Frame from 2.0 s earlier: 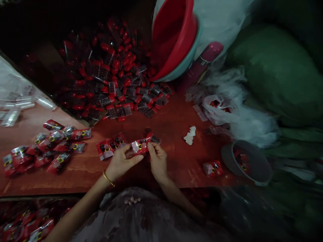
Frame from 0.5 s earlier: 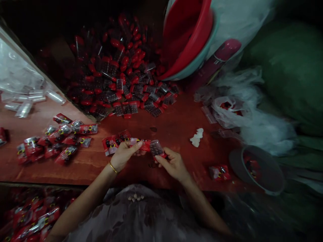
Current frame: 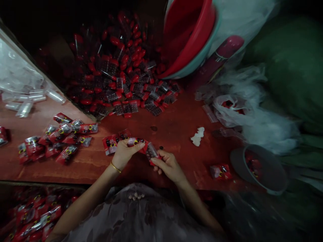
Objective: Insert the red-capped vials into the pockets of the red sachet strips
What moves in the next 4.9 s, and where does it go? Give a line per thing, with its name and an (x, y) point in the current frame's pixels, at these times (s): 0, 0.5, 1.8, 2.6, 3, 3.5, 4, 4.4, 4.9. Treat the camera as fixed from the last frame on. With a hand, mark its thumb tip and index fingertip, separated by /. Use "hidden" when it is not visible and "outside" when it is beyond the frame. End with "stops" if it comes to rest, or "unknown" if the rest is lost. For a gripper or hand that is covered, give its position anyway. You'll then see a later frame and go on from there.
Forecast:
red printed sachet: (136, 143) (137, 143) (131, 135) (134, 136) (133, 139) (135, 133) (133, 135) (131, 138) hidden
red-capped clear vial: (152, 153) (151, 154) (145, 147) (143, 142) hidden hidden hidden hidden hidden
left hand: (146, 144)/(144, 145) (145, 144)/(142, 138) (140, 137)/(139, 135) (142, 140)/(146, 146) (141, 141)/(144, 148) (142, 143)/(144, 145) (114, 137)/(115, 134) (121, 138)/(124, 134) (143, 146)/(136, 133)
right hand: (151, 158)/(153, 162) (150, 160)/(150, 164) (143, 152)/(146, 155) (146, 144)/(143, 146) (142, 143)/(143, 149) (142, 140)/(141, 152) (131, 138)/(135, 125) (132, 139)/(133, 130) (139, 135)/(139, 133)

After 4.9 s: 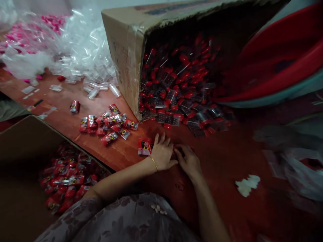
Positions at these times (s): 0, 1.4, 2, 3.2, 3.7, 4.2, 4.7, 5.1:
red printed sachet: hidden (161, 147) (169, 141) (170, 144) (169, 144) (173, 147) (180, 156) (179, 148)
red-capped clear vial: hidden (187, 147) (195, 151) (195, 151) (194, 160) (194, 166) (196, 176) (190, 161)
left hand: (177, 162)/(172, 146) (166, 150)/(165, 144) (168, 148)/(169, 136) (177, 148)/(174, 146) (178, 144)/(168, 146) (180, 146)/(172, 149) (187, 155)/(178, 158) (192, 161)/(185, 156)
right hand: (176, 149)/(174, 147) (184, 153)/(183, 142) (176, 145)/(172, 149) (178, 150)/(170, 152) (201, 162)/(193, 151) (197, 169)/(191, 164) (191, 173)/(187, 172) (192, 165)/(187, 162)

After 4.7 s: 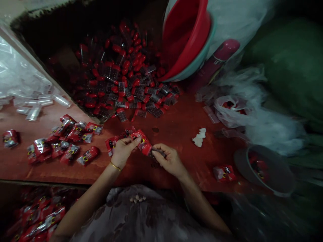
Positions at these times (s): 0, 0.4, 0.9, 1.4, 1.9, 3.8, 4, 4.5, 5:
red printed sachet: (142, 142) (139, 135) (138, 134) (136, 134) (130, 131) (114, 139) (109, 137) (97, 135) (97, 135)
red-capped clear vial: (156, 152) (149, 142) (147, 140) (144, 140) (140, 141) hidden hidden hidden hidden
left hand: (142, 139)/(140, 144) (147, 142)/(144, 140) (146, 140)/(146, 139) (146, 139)/(150, 136) (135, 137)/(143, 138) (121, 139)/(125, 143) (75, 131)/(84, 127) (113, 130)/(113, 128) (131, 135)/(132, 131)
right hand: (153, 152)/(151, 152) (151, 144)/(149, 144) (150, 141)/(148, 144) (150, 143)/(144, 143) (141, 143)/(139, 143) (123, 144)/(129, 148) (154, 130)/(156, 126) (189, 137)/(194, 133) (145, 118)/(145, 111)

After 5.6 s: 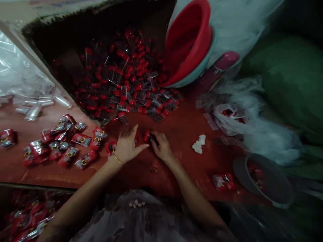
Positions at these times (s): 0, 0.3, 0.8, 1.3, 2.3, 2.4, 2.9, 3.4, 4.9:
red-capped clear vial: (151, 138) (151, 140) (160, 147) (161, 156) (158, 153) (158, 154) (158, 154) (165, 151) (179, 158)
left hand: (147, 145)/(138, 126) (151, 140)/(149, 136) (154, 150)/(157, 146) (161, 164)/(159, 161) (156, 160)/(160, 154) (156, 159)/(160, 153) (158, 158)/(160, 153) (169, 156)/(167, 152) (182, 163)/(180, 159)
right hand: (152, 140)/(149, 132) (153, 149)/(151, 139) (162, 155)/(157, 148) (165, 147)/(159, 148) (157, 150)/(156, 146) (155, 151)/(156, 148) (156, 151)/(158, 150) (241, 144)/(243, 143) (189, 156)/(187, 155)

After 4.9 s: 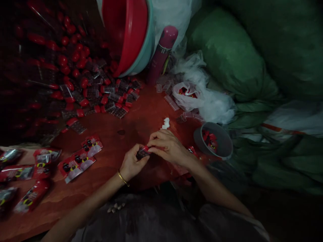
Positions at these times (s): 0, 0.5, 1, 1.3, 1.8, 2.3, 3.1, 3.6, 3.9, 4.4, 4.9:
red-capped clear vial: (142, 153) (138, 148) (137, 149) (133, 148) (128, 145) (126, 149) (130, 158) (142, 164) (142, 166) (146, 161) hidden
small clear plastic insert tray: hidden hidden hidden (184, 118) (155, 135) (146, 141) (141, 140) stops
left hand: (148, 156)/(146, 152) (147, 152)/(144, 147) (143, 152)/(142, 147) (141, 149)/(138, 145) (136, 147)/(134, 142) (139, 151)/(136, 148) (138, 162)/(136, 161) (144, 170)/(144, 170) (144, 169)/(145, 169) (145, 166)/(147, 161) (130, 160)/(131, 153)
right hand: (149, 149)/(148, 148) (159, 142)/(155, 142) (167, 135)/(164, 132) (180, 120)/(187, 114) (153, 136)/(152, 130) (146, 146)/(141, 138) (138, 160)/(141, 148) (138, 169)/(144, 160) (138, 167)/(147, 165) (146, 161)/(149, 157) unknown

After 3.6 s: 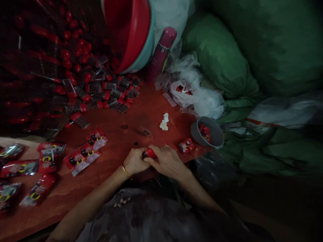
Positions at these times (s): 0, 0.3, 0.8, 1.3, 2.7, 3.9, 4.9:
red-capped clear vial: (148, 154) (148, 156) (152, 151) hidden hidden (155, 142) (148, 142)
red printed sachet: (97, 139) (97, 139) (97, 139) (97, 139) (97, 139) (105, 142) (107, 145)
left hand: (149, 161)/(149, 160) (148, 160)/(149, 161) (150, 157)/(151, 153) (136, 151)/(136, 145) (94, 144)/(97, 140) (108, 146)/(107, 144) (106, 147)/(102, 149)
right hand: (145, 158)/(149, 151) (143, 158)/(151, 156) (151, 152)/(153, 148) unknown

